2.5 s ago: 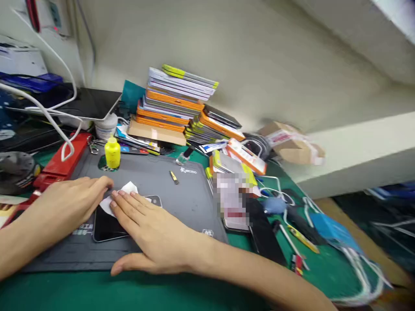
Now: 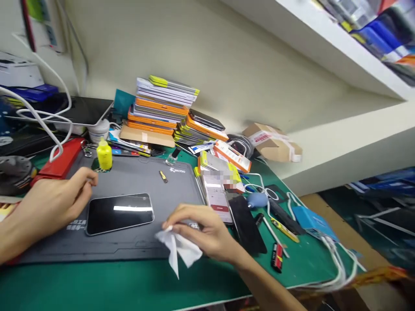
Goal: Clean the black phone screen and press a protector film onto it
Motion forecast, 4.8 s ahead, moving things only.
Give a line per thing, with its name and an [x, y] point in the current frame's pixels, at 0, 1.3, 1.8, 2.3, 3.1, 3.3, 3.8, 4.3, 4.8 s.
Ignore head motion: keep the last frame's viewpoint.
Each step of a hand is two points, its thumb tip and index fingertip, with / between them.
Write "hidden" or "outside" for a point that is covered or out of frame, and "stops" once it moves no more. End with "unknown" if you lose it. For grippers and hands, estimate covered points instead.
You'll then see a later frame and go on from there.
white cleaning wipe: [179, 247] [158, 205] [148, 221] [157, 211] [179, 192] stops
right hand: [171, 222]/[164, 225] [168, 208]/[156, 203] [152, 229]/[147, 207] [160, 209]/[153, 206] [154, 221]/[145, 215] [157, 222]/[147, 217] [159, 224]/[149, 218] [160, 223]/[149, 217] [157, 221]/[148, 215]

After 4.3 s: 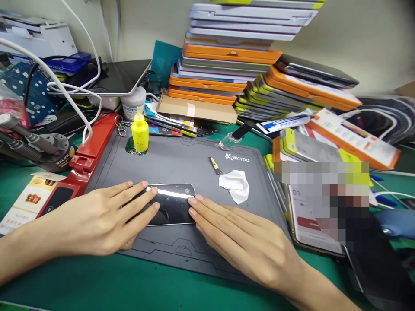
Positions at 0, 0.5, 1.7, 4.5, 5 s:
left hand: [140, 227]/[155, 207] [138, 227]/[157, 207] [141, 220]/[155, 194] unknown
right hand: [206, 225]/[191, 215] [202, 223]/[191, 213] [201, 219]/[193, 209] [227, 216]/[207, 192] [228, 214]/[210, 192]

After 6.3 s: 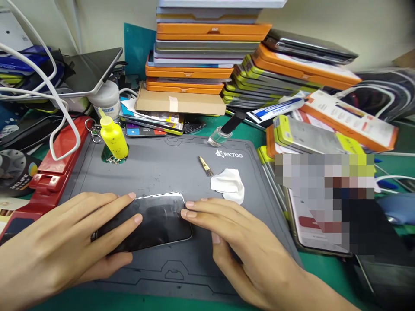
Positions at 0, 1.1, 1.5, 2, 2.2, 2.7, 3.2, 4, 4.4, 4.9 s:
left hand: [114, 246]/[136, 218] [127, 251]/[137, 220] [126, 251]/[135, 220] [127, 253]/[138, 221] [125, 251]/[138, 221] [126, 251]/[139, 221] [126, 257]/[136, 221] stops
right hand: [220, 232]/[189, 219] [213, 228]/[194, 214] [210, 231]/[188, 223] [214, 230]/[187, 221] [214, 233]/[188, 219] [211, 228]/[187, 214] [210, 238]/[183, 225] [205, 228]/[181, 221] [206, 231]/[185, 229] [199, 228]/[173, 210]

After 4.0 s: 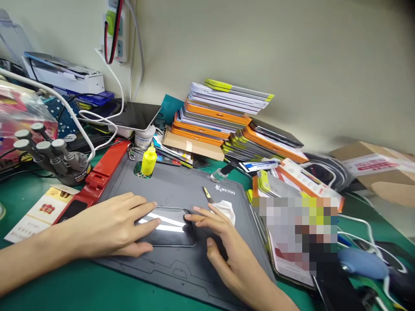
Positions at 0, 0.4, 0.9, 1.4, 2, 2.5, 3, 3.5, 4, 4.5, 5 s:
right hand: [210, 238]/[194, 226] [212, 239]/[197, 232] [206, 237]/[190, 217] [196, 250]/[189, 229] [203, 285]/[195, 261] [192, 247]/[183, 217] [191, 253]/[183, 218] [182, 258]/[180, 210] [181, 262]/[183, 218] [197, 272]/[194, 234] [191, 284]/[192, 232]

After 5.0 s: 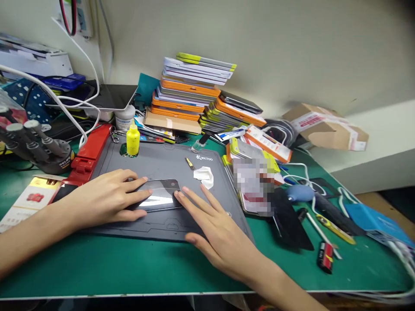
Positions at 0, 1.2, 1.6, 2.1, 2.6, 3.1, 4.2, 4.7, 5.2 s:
left hand: [144, 211]/[150, 194] [140, 213]/[158, 167] [141, 209]/[155, 166] [141, 212]/[155, 167] [140, 210]/[153, 165] [143, 209]/[155, 170] [144, 212]/[157, 180] [143, 215]/[155, 182] [133, 221]/[151, 168]
right hand: [182, 233]/[177, 192] [161, 223]/[162, 178] [162, 237]/[165, 187] [182, 247]/[172, 201] [154, 216]/[152, 179] [175, 259]/[174, 209] [178, 226]/[169, 202] [174, 221]/[168, 190] [146, 239]/[133, 202]

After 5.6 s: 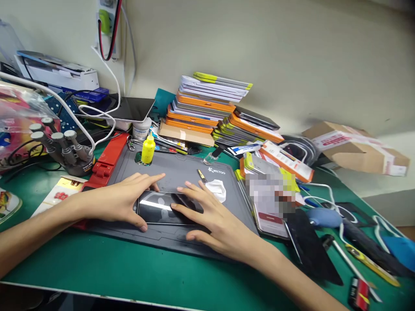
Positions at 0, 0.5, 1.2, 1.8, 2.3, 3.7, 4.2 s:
white cleaning wipe: [217, 189] [215, 189] [163, 188] [187, 205] [196, 210] [221, 205] [235, 206]
small yellow squeeze bottle: [148, 149] [148, 149] [148, 149] [148, 149] [152, 147] [144, 192] [137, 197]
left hand: [145, 227]/[166, 175] [148, 231]/[166, 175] [155, 190]/[158, 176] [149, 172]/[140, 175] [157, 155]/[154, 143] [151, 204]/[152, 183] [143, 205]/[133, 182]
right hand: [183, 236]/[169, 207] [221, 196]/[215, 185] [162, 201]/[151, 201] [191, 234]/[175, 217] [213, 214]/[206, 214] [235, 201]/[219, 195] [188, 213]/[181, 209]

